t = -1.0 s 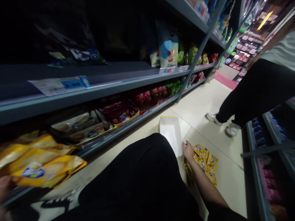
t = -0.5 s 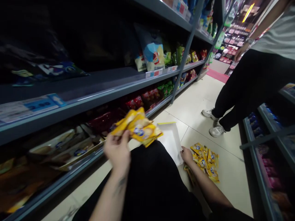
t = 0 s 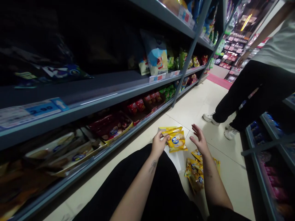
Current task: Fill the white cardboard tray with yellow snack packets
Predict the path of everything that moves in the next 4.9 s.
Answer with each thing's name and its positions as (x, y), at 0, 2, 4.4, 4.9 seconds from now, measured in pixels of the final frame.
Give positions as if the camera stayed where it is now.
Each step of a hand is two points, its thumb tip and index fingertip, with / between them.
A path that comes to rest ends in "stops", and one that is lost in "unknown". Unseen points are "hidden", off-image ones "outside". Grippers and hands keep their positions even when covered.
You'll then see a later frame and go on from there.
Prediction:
white cardboard tray: (177, 157) outside outside outside
bunch of yellow snack packets: (174, 139) hidden outside (45, 218)
right hand: (190, 136)/(193, 125) (121, 204)/(112, 182) (75, 208)/(73, 208) (75, 195)/(76, 197)

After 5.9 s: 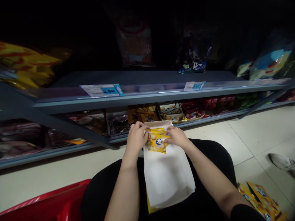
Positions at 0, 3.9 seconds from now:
right hand: (165, 141)/(166, 137) (259, 163)/(266, 168)

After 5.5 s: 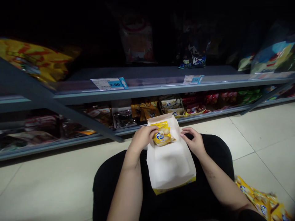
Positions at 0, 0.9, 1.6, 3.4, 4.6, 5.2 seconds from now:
yellow snack packet: hidden (241, 191) (196, 138) hidden (161, 144) (161, 144)
yellow snack packet: hidden hidden hidden (246, 203) (175, 131) (175, 135)
left hand: (157, 130)/(159, 132) (155, 130)/(156, 127) (173, 136)/(174, 132) unknown
right hand: (180, 134)/(182, 132) (247, 205)/(239, 185) (203, 141)/(200, 137) (238, 209)/(238, 191) (182, 133)/(182, 128) (187, 133)/(188, 130)

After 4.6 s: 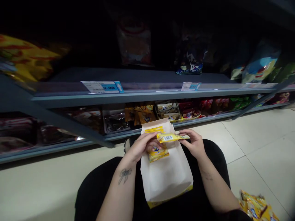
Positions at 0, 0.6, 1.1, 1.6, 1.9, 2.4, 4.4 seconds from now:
yellow snack packet: (171, 138) (172, 142) (170, 141) (163, 139) (158, 149) (158, 150) (161, 154)
left hand: (160, 132)/(161, 137) (163, 135)/(161, 139) (158, 131)/(159, 134) (152, 134)/(153, 134) (151, 144)/(153, 146) (147, 146)/(152, 146) (153, 130)/(151, 132)
right hand: (179, 139)/(179, 134) (184, 139)/(185, 136) (184, 137)/(187, 139) (183, 136)/(185, 133) (173, 145)/(173, 142) (172, 146)/(171, 143) unknown

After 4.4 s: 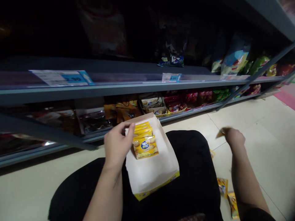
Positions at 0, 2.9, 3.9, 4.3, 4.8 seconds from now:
yellow snack packet: hidden (149, 151) (144, 156) (144, 156) hidden
yellow snack packet: hidden (207, 151) (161, 136) (157, 136) (148, 148)
left hand: (135, 124)/(134, 126) (143, 139)/(142, 138) (152, 134)/(149, 134) (141, 130)/(142, 130) (142, 139)/(143, 141)

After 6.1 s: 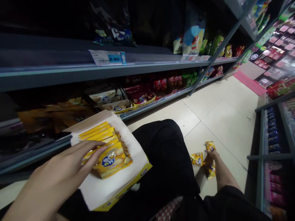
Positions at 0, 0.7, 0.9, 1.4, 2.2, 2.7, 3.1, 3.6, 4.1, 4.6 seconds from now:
yellow snack packet: (211, 148) (180, 114) (130, 134) (128, 126) (129, 131) (113, 162) (114, 166) stops
yellow snack packet: (197, 159) (197, 159) (197, 159) (197, 159) (197, 159) (197, 159) (197, 159) (197, 160) (170, 108) (82, 124)
left hand: (98, 150)/(99, 146) (106, 138)/(110, 136) (120, 145)/(123, 142) (109, 141)/(106, 154) (59, 134)/(61, 122) (98, 166)/(102, 158) (99, 166)/(95, 162) unknown
right hand: (207, 149)/(212, 149) (187, 126)/(184, 122) (150, 139)/(137, 137) (141, 131)/(140, 128) (141, 133)/(139, 130) (111, 162)/(108, 163) (197, 143)/(200, 134) (198, 152)/(199, 156) (182, 104)/(181, 105) (102, 119)/(103, 119)

